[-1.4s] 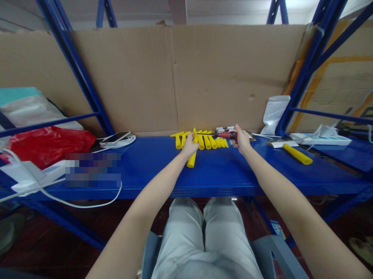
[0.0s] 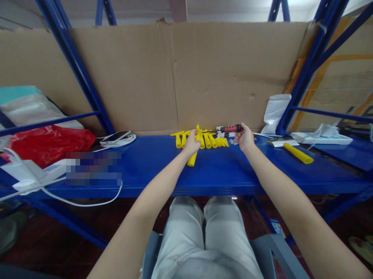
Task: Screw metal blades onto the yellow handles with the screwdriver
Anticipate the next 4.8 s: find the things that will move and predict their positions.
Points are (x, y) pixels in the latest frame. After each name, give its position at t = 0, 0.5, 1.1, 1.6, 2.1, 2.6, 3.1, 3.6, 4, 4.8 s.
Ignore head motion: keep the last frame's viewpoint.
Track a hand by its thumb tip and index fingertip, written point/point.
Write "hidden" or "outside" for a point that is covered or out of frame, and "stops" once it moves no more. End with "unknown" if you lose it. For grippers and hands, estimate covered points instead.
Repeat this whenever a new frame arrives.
red and black screwdriver: (228, 129) (227, 137) (204, 150) (208, 149) stops
yellow scraper handle: (195, 148) (192, 147) (195, 148) (201, 148) (202, 148) (199, 149) (199, 148) (199, 148) (212, 147) (231, 143)
left hand: (198, 142)/(199, 131) (196, 140)/(195, 129) (198, 141)/(199, 129) (207, 146)/(213, 135) (206, 146)/(213, 134) (205, 144)/(207, 131) (206, 145)/(207, 132) (205, 144)/(206, 131) (219, 141)/(220, 130) (235, 137)/(239, 135)
right hand: (239, 119)/(239, 129) (234, 123)/(237, 129) (212, 151)/(216, 147) (212, 137)/(215, 138) (214, 139)/(215, 138) (239, 144)/(237, 145) (237, 142)/(236, 143) (238, 140)/(237, 141) (237, 138)/(235, 141) (244, 136)/(241, 136)

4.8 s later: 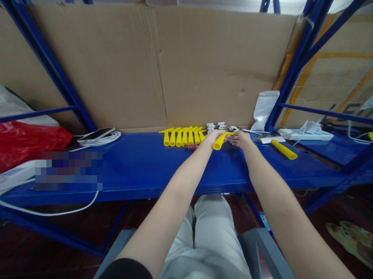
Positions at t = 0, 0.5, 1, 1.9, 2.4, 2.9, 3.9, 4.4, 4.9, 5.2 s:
yellow scraper handle: (221, 140) (191, 132) (186, 138) (188, 142) (186, 141) (186, 141) (191, 144) stops
thin metal blade: hidden hidden hidden (206, 137) (220, 138) (230, 139) stops
small yellow clamp plate: hidden hidden hidden hidden hidden hidden (209, 138) (217, 135) (215, 139) (215, 139)
left hand: (224, 134)/(229, 132) (194, 131)/(202, 117) (188, 139)/(200, 130) (190, 144)/(204, 138) (187, 143)/(199, 137) (188, 143)/(202, 138) (194, 145)/(206, 139) stops
right hand: (234, 133)/(231, 133) (229, 140)/(224, 140) (228, 141)/(225, 142) (210, 140)/(208, 143) unknown

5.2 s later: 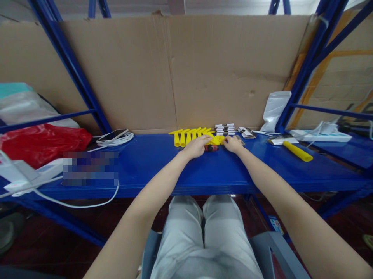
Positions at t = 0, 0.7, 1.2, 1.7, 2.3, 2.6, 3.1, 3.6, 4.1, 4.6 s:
yellow scraper handle: (199, 144) (201, 142) (208, 135) (182, 129) (171, 137) stops
left hand: (202, 145)/(213, 139) (201, 145)/(213, 137) (201, 142)/(206, 131) (184, 134)/(185, 127) (174, 140)/(173, 136) (174, 138)/(174, 135) (173, 137)/(173, 133) (183, 135)/(184, 131) (193, 143)/(192, 137) (193, 143)/(192, 137)
right hand: (223, 141)/(223, 140) (215, 136)/(212, 134) (223, 130)/(221, 127) (230, 128)/(229, 126) (226, 132)/(225, 130) (225, 132)/(224, 130) (225, 131)/(224, 131) (230, 129)/(227, 128) (269, 133)/(270, 134) (286, 148)/(291, 148)

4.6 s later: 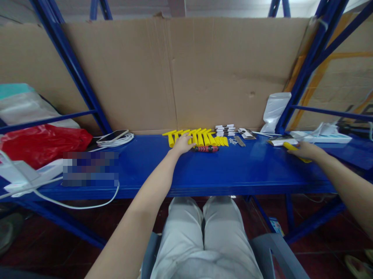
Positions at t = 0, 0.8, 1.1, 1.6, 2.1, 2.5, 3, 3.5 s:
yellow scraper handle: (295, 151) (228, 123) (214, 127) (216, 133) (213, 137) (208, 142) (206, 137) (204, 138)
black and white card sleeve: (279, 143) (218, 114) (205, 119) (207, 129) (208, 130) (203, 128) stops
left hand: (194, 143)/(193, 138) (205, 132)/(201, 121) (197, 127)/(195, 118) (198, 127)/(198, 127) (210, 135)/(210, 132) (203, 133)/(204, 128) (200, 126)/(200, 126) (191, 123)/(191, 121)
right hand: (287, 150)/(291, 149) (227, 129)/(229, 115) (213, 131)/(214, 121) (213, 135)/(217, 125) (209, 139)/(213, 124) (211, 133)/(211, 134) (210, 131)/(214, 135) (210, 130)/(215, 135)

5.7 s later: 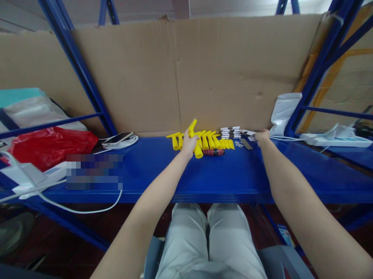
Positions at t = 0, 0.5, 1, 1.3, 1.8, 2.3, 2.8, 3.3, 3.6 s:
red and black screwdriver: (210, 153) (210, 153) (210, 153) (210, 153) (210, 153) (219, 142) (230, 139) (230, 140) (232, 136)
yellow scraper handle: (195, 142) (195, 142) (195, 144) (195, 146) (194, 153) stops
left hand: (198, 138)/(188, 128) (198, 138)/(188, 128) (198, 137)/(195, 129) (199, 139)/(198, 136) (201, 146)/(205, 144) (200, 140)/(205, 141) (203, 140)/(195, 133) (199, 136)/(188, 131) (200, 140)/(199, 136)

